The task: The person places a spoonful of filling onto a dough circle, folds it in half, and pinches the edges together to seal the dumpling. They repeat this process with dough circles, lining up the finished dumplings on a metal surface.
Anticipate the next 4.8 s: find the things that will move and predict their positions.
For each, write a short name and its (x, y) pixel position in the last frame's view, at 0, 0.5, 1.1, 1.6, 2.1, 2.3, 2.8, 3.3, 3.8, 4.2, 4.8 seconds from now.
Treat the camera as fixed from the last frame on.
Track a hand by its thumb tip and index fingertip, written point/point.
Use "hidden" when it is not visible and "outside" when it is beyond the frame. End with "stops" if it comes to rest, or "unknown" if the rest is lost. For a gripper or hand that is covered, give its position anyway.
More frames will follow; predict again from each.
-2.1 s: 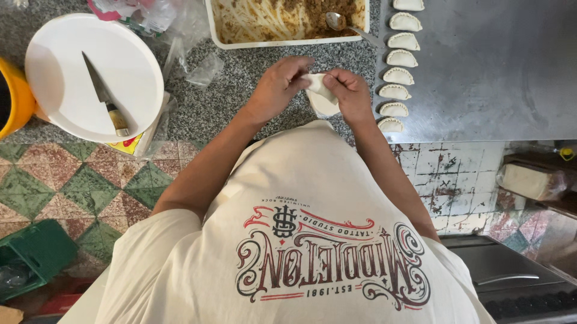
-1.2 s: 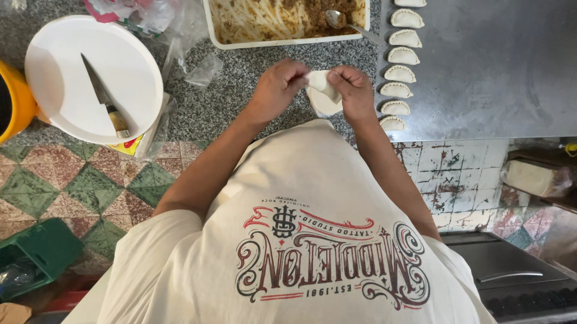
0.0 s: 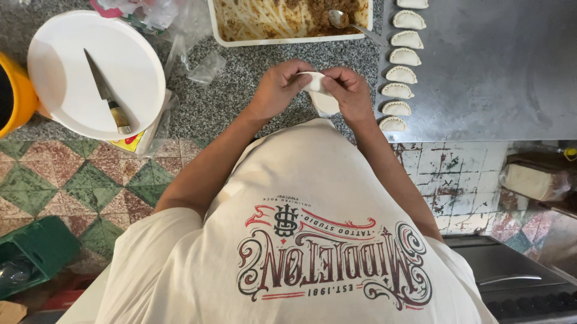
white dough dumpling: (315, 82) (315, 84) (316, 82) (322, 85) (323, 90) (322, 91) (321, 88) (313, 86) (311, 89) (309, 89) (307, 86)
left hand: (310, 74)/(316, 70) (314, 76)/(317, 71) (311, 77)/(313, 70) (318, 81)/(315, 79) (317, 85)/(315, 84) (317, 80)/(315, 79) (312, 75)/(316, 60) (315, 84)/(309, 85) (312, 83)/(313, 81) (314, 73)/(312, 80) (311, 67)/(314, 70)
right hand: (325, 78)/(324, 73) (328, 78)/(327, 76) (327, 88)/(332, 71) (329, 82)/(326, 76) (318, 90)/(317, 84) (323, 85)/(321, 79) (323, 80)/(326, 79) (326, 76)/(325, 68) (323, 77)/(324, 67) (319, 76)/(321, 71) (315, 79)/(321, 77)

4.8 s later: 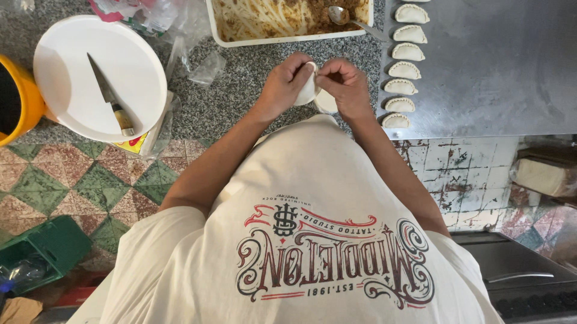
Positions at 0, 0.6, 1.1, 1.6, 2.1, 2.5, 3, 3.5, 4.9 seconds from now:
white dough dumpling: (307, 86) (307, 85) (305, 83) (308, 76) (308, 70) (311, 70) (311, 69) (308, 67) (298, 57)
left hand: (311, 66)/(315, 69) (307, 65)/(310, 67) (303, 62)/(306, 64) (319, 86)/(306, 59) (317, 79)/(304, 55) (322, 83)/(308, 58) (320, 85)/(306, 56) (318, 85)/(302, 52) (311, 76)/(288, 45)

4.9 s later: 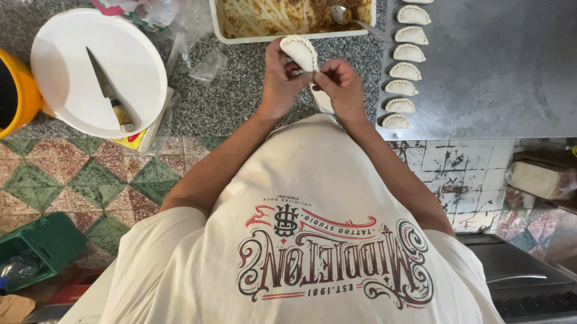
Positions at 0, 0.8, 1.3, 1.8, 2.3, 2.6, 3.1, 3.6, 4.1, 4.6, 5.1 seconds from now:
white dough dumpling: (301, 54) (312, 62) (339, 61) (421, 47) outside outside outside stops
white dough wrapper: hidden hidden hidden (360, 75) (360, 75) (360, 75) (360, 75) (360, 75) (341, 67) (338, 69) (311, 69)
clear plastic separator sheet: hidden hidden hidden hidden hidden hidden hidden hidden hidden (330, 77) (306, 75)
left hand: (314, 74)/(291, 42) (306, 61)/(306, 47) (329, 65)/(324, 52) (337, 80)/(336, 70) (300, 128)/(300, 121) (305, 134)/(304, 128) (334, 115)/(339, 83) (330, 95)/(338, 77) (337, 84)/(339, 80) (328, 78)/(327, 75) (295, 67)/(299, 64)
right hand: (316, 75)/(321, 72) (326, 78)/(339, 75) (345, 74)/(352, 59) (419, 54)/(431, 48) outside outside (463, 58)/(471, 53) (414, 102)/(415, 96) (393, 105)/(392, 99) (350, 113)/(343, 99) (334, 113)/(324, 91)

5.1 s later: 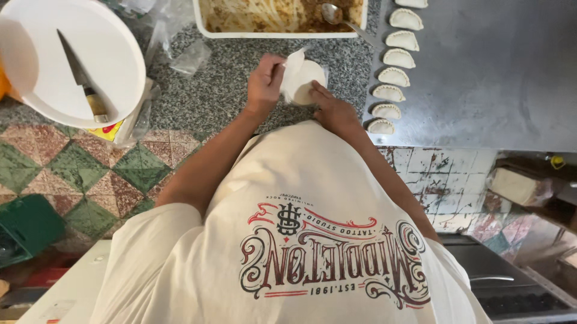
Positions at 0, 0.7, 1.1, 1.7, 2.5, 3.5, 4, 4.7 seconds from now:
white dough wrapper: (293, 74) (261, 100) (296, 65) (318, 75) (236, 59) (245, 45) (265, 7) outside
metal spoon: (344, 22) (344, 22) (344, 22) (344, 22) (346, 25) (334, 29) (323, 2) (308, 9)
clear plastic separator sheet: (291, 76) (290, 94) (272, 72) (171, 41) stops
left hand: (281, 66)/(285, 63) (289, 72)/(291, 72) (254, 79)/(266, 86) (167, 52)/(173, 45) (216, 39)/(256, 33) (223, 26)/(250, 22) outside outside
right hand: (320, 115)/(311, 91) (302, 57)/(273, 60) (319, 62)/(327, 46) (333, 80)/(331, 63) (355, 36)/(362, 29) (348, 31)/(336, 25) (336, 23)/(331, 16) (317, 41)/(312, 24)

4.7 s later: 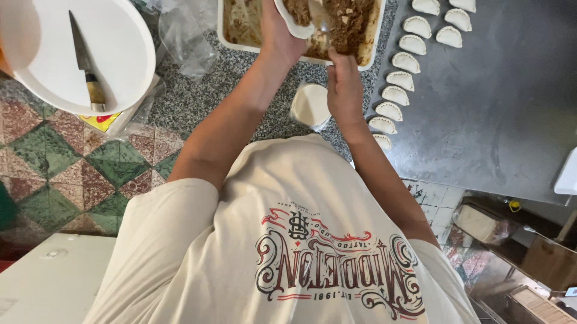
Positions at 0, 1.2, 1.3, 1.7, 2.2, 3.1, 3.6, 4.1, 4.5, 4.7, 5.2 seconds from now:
white dough wrapper: (296, 14) (301, 30) (301, 30) (285, 29) (296, 29) (295, 32) (256, 54) (292, 79) (309, 76) (313, 78) (323, 82)
metal spoon: (327, 38) (308, 54) (311, 52) (350, 54) (308, 54) (328, 53) (364, 52) (351, 52) stops
left hand: outside (282, 4)/(301, 9) (277, 2)/(299, 12) (264, 5)/(291, 2) (274, 5)/(294, 21) (276, 5)/(301, 7) (233, 32)/(271, 29) (277, 50)/(309, 60) (295, 72)/(302, 59) (302, 70)/(316, 57) (316, 94)/(324, 68)
right hand: (332, 67)/(330, 52) (315, 79)/(312, 70) (320, 78)/(318, 64) (350, 75)/(349, 65) (317, 86)/(314, 72) (328, 72)/(327, 55) (371, 67)/(366, 54) (313, 72)/(314, 78) (330, 81)/(328, 84) (319, 87)/(325, 84) (319, 80)/(324, 75)

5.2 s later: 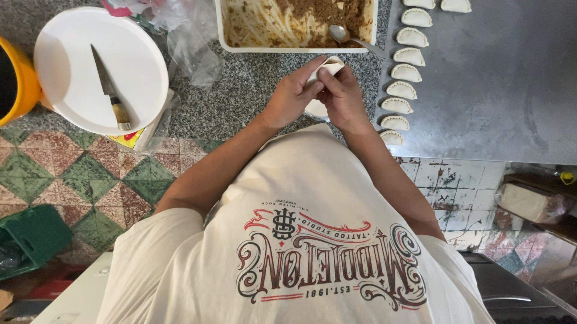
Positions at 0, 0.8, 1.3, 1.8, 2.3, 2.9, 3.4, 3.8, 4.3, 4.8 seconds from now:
white dough wrapper: (326, 71) (314, 82) (315, 87) (323, 89) (343, 107) (383, 143) (398, 176) (402, 180) (407, 183) (410, 183)
left hand: (321, 84)/(325, 58) (304, 74)/(308, 77) (318, 78)/(319, 76) (318, 84)/(320, 75) (340, 99)/(340, 92) (384, 134)/(383, 129) (398, 164)/(397, 164) (405, 170)/(401, 168) (413, 174)/(410, 173) (415, 170)/(413, 166)
right hand: (322, 70)/(326, 65) (329, 84)/(328, 82) (326, 81)/(324, 77) (339, 84)/(334, 86) (347, 103)/(345, 101) (390, 139)/(385, 133) (394, 172)/(395, 166) (401, 173)/(401, 167) (405, 174)/(403, 169) (413, 174)/(413, 169)

